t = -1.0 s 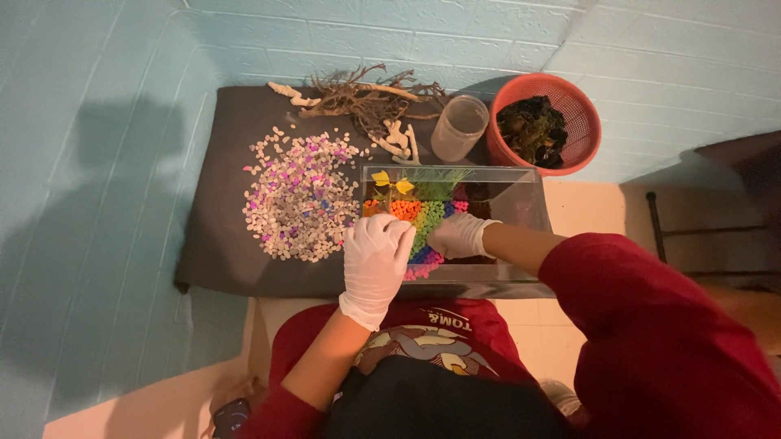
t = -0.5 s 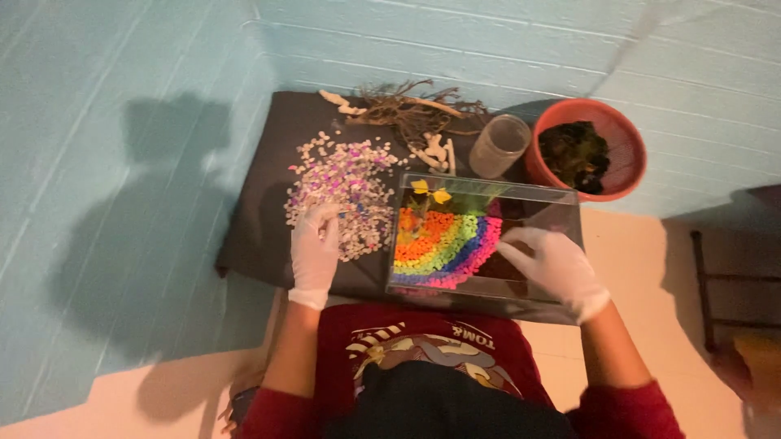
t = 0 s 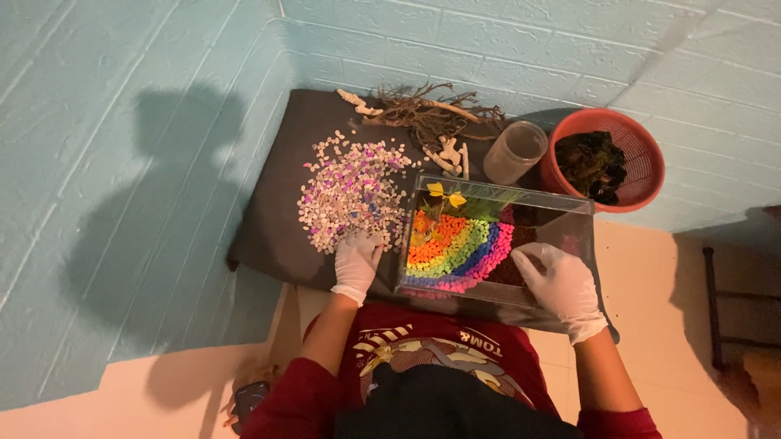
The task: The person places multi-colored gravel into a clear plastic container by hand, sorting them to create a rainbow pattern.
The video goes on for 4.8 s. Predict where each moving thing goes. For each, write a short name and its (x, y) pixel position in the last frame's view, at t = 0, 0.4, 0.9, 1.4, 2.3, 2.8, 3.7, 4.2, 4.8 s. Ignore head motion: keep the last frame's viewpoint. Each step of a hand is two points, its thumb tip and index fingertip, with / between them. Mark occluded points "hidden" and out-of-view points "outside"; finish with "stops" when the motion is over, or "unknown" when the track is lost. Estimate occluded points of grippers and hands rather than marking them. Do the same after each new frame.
small colored gravel piece: hidden hidden (437, 287) (469, 268) hidden hidden hidden hidden hidden
left hand: (384, 242)/(366, 231) (388, 245)/(373, 239) (429, 290)/(433, 291) (465, 264)/(453, 269) (448, 256)/(434, 267) (414, 261)/(423, 253) (343, 223)/(340, 222) (343, 227)/(337, 223) (341, 221)/(335, 217)
right hand: (511, 255)/(514, 251) (514, 256)/(518, 252) (454, 291)/(447, 272) (475, 270)/(467, 263) (472, 300)/(474, 294) (484, 279)/(487, 276) (506, 274)/(509, 271) stops

